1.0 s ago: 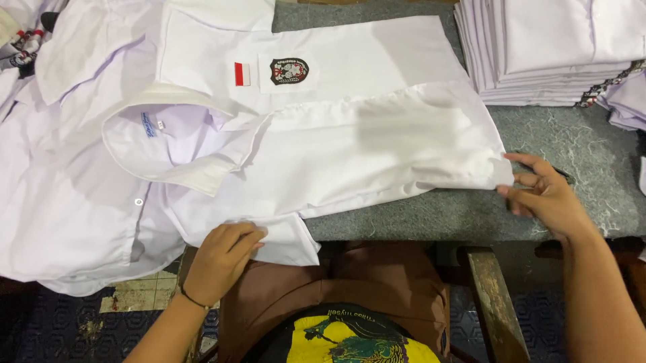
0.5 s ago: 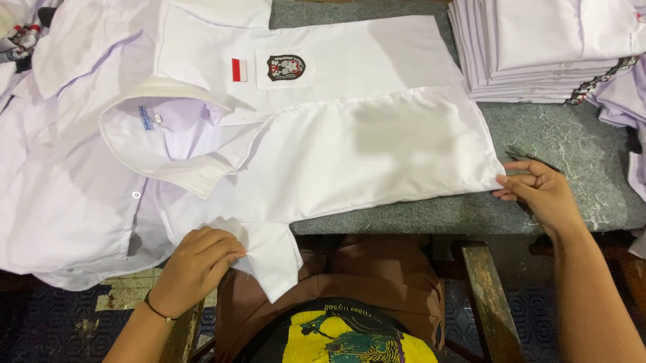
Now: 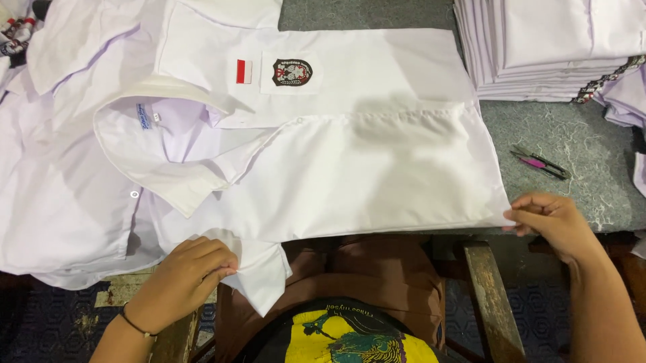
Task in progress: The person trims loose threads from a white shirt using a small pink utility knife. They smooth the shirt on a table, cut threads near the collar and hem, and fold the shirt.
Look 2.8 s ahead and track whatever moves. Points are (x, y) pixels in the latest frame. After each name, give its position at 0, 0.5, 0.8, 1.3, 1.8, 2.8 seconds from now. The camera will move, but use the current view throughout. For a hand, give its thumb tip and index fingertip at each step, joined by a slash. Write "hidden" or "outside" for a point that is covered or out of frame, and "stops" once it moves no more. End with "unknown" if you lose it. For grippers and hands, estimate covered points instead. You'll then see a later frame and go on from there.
white collared shirt with crest and flag patch: (303, 124) (310, 123) (317, 122) stops
left hand: (232, 269)/(233, 271) (272, 217)/(271, 196) (276, 193)/(271, 162) (255, 180)/(238, 147) stops
right hand: (506, 217)/(509, 215) (396, 194)/(398, 175) (285, 192)/(292, 155) (496, 175)/(520, 158) (328, 188)/(335, 151) (482, 145)/(499, 121)

